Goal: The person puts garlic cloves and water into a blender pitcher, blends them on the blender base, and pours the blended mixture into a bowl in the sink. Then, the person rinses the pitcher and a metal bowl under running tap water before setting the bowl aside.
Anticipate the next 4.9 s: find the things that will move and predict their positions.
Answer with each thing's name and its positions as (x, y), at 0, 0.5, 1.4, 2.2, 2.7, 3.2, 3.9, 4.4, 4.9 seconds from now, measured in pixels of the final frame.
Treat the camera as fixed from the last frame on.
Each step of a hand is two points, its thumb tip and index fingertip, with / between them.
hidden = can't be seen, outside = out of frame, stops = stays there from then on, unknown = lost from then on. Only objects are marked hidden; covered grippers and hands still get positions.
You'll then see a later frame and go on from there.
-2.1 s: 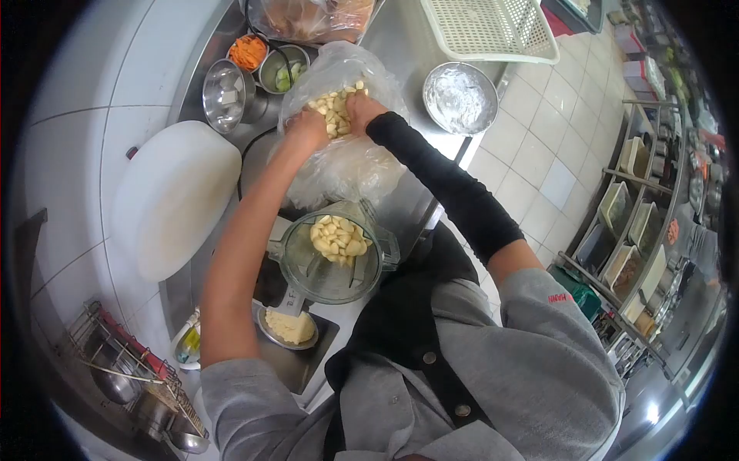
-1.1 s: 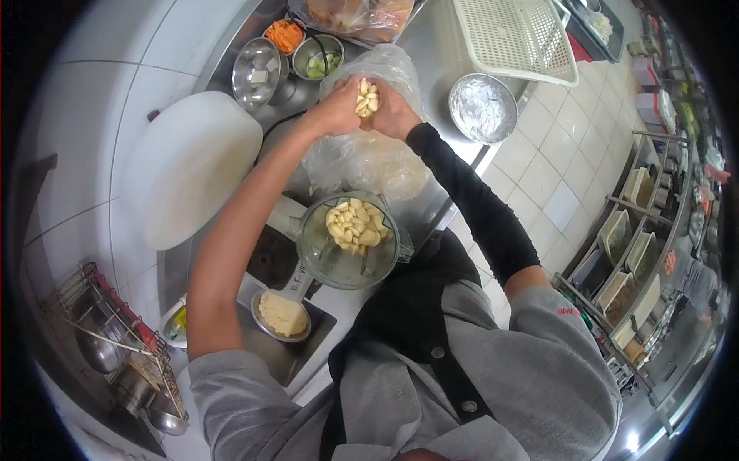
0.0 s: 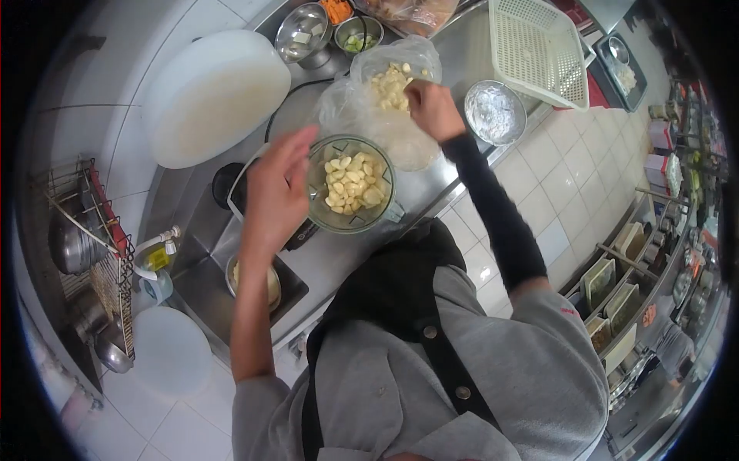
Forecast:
clear blender pitcher: (350, 184) (350, 184) (350, 184) (350, 184) (345, 182) (281, 302) (225, 249) (234, 240) (218, 259)
small handful of garlic cloves: hidden hidden (395, 80) (379, 143) hidden hidden hidden hidden hidden
white faucet handle: hidden hidden hidden hidden hidden (165, 259) (178, 240) (175, 242) (171, 244)
left hand: (305, 164)/(313, 132) (289, 134)/(293, 113) (340, 99)/(350, 72) (295, 231)/(289, 205) (254, 277)/(249, 261) (169, 265)/(171, 260) (170, 243)/(176, 239) (208, 248)/(209, 244) (236, 271)/(234, 269)
right hand: (411, 94)/(412, 92) (376, 100)/(371, 74) (392, 99)/(401, 70) (364, 159)/(355, 146) (363, 208)/(380, 212) (307, 345)/(322, 336) (228, 254)/(239, 253) (235, 258)/(241, 257) (195, 256)/(197, 254)

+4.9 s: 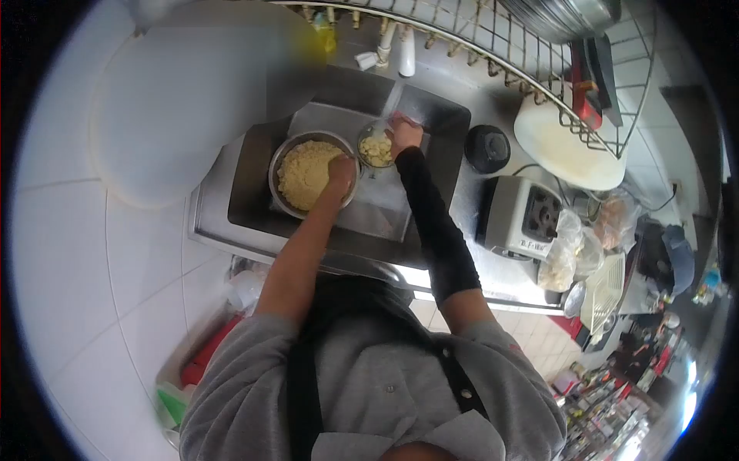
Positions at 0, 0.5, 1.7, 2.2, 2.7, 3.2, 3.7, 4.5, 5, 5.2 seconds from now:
left hand: (354, 161)/(352, 156) (369, 145)/(368, 147) (360, 59)/(362, 59) (375, 123)/(376, 120) (337, 199)/(334, 195) (358, 205)/(356, 194) (362, 201)/(361, 196) (340, 204)/(338, 208) (335, 201)/(338, 204) (340, 197)/(334, 202)
right hand: (396, 113)/(393, 113) (408, 198)/(409, 199) (429, 236)/(428, 227) (398, 118)/(394, 111) (396, 205)/(398, 205) (415, 237)/(423, 220) (411, 246)/(409, 234) (405, 226)/(404, 222) (390, 107)/(385, 101) (388, 109)/(385, 106)

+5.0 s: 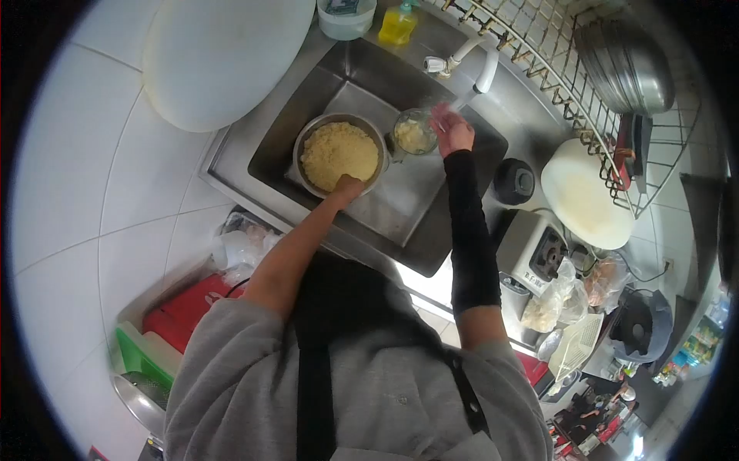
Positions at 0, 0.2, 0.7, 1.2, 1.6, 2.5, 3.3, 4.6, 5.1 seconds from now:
clear blender pitcher: (413, 133) (413, 133) (413, 133) (418, 135) (436, 135) (438, 121) (460, 126) (619, 305) (611, 295)
white faucet handle: (435, 65) (435, 65) (435, 65) (435, 65) (435, 65) (435, 64) (435, 64) (617, 288) hidden
left hand: (359, 187)/(360, 190) (365, 184)/(358, 187) (362, 185)/(356, 189) (349, 171)/(350, 172) (415, 65)/(415, 67) (432, 66)/(429, 67) (431, 64)/(430, 68) (639, 297)/(653, 273) (627, 275)/(638, 259)
right hand: (448, 114)/(445, 108) (443, 116)/(441, 112) (412, 150)/(414, 156) (427, 142)/(421, 149) (454, 148)/(448, 154) (456, 139)/(447, 143) (473, 149)/(462, 154) (625, 333)/(620, 318) (623, 315)/(603, 313)

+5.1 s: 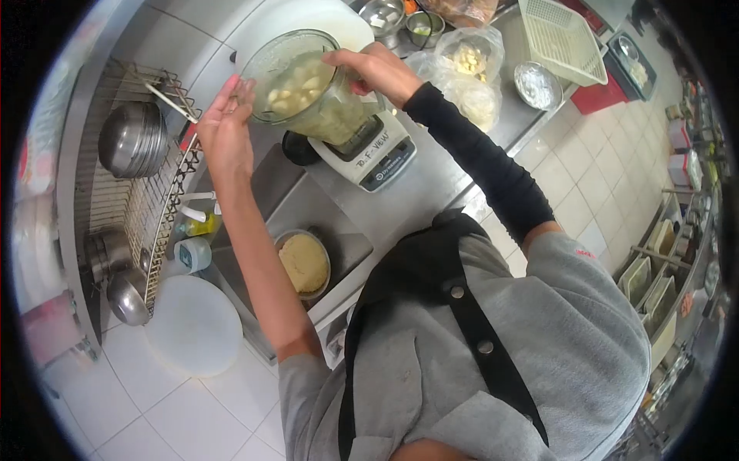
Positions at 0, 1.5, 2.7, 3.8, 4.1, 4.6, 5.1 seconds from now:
clear blender pitcher: (307, 92) (328, 90) (322, 90) (329, 85) stops
left hand: (251, 106)/(242, 80) (309, 46)/(291, 57) (329, 46)/(310, 63) (332, 37)/(314, 66) (328, 41)/(305, 74) (325, 37)/(308, 65) (328, 39)/(311, 83)
right hand: (331, 57)/(353, 84) (414, 147)/(415, 146) (391, 155)/(388, 166) stops

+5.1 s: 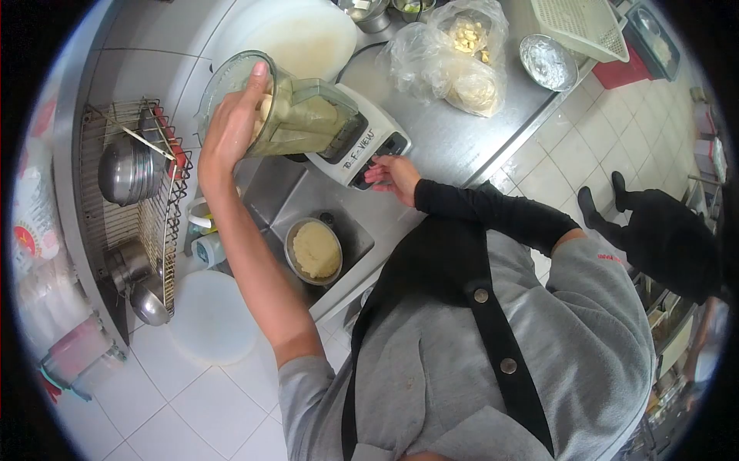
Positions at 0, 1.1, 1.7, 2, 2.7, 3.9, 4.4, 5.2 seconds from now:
left hand: (260, 64)/(264, 105) (233, 59)/(275, 91) (240, 59)/(255, 93) (220, 64)/(258, 93) (224, 64)/(253, 91) (264, 69)/(260, 81) (232, 69)/(252, 93) (237, 74)/(247, 99)

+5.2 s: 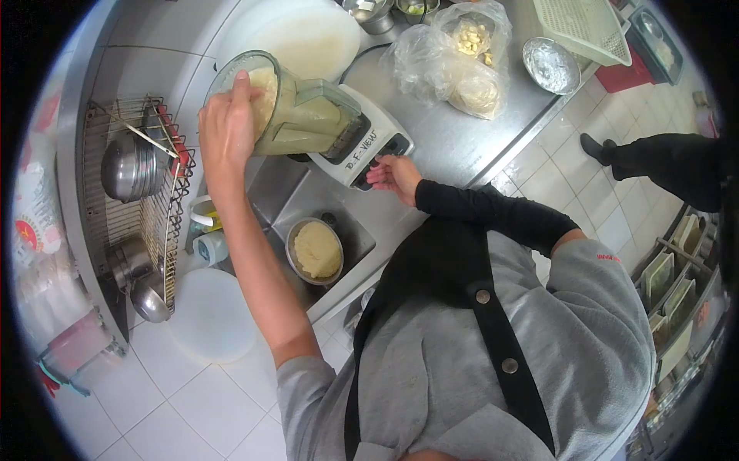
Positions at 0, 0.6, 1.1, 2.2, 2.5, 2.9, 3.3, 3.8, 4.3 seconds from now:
clear blender pitcher: (282, 111) (281, 110) (281, 110) (279, 110) (278, 110) (271, 113) (257, 122) (227, 233) (290, 265)
left hand: (241, 74)/(251, 99) (259, 115)/(260, 118) (256, 108)/(255, 110) (259, 112)/(260, 115) (257, 110)/(257, 111) (254, 109)/(260, 99) (236, 114)/(252, 94) (165, 282)/(166, 270) (277, 291)/(277, 288)

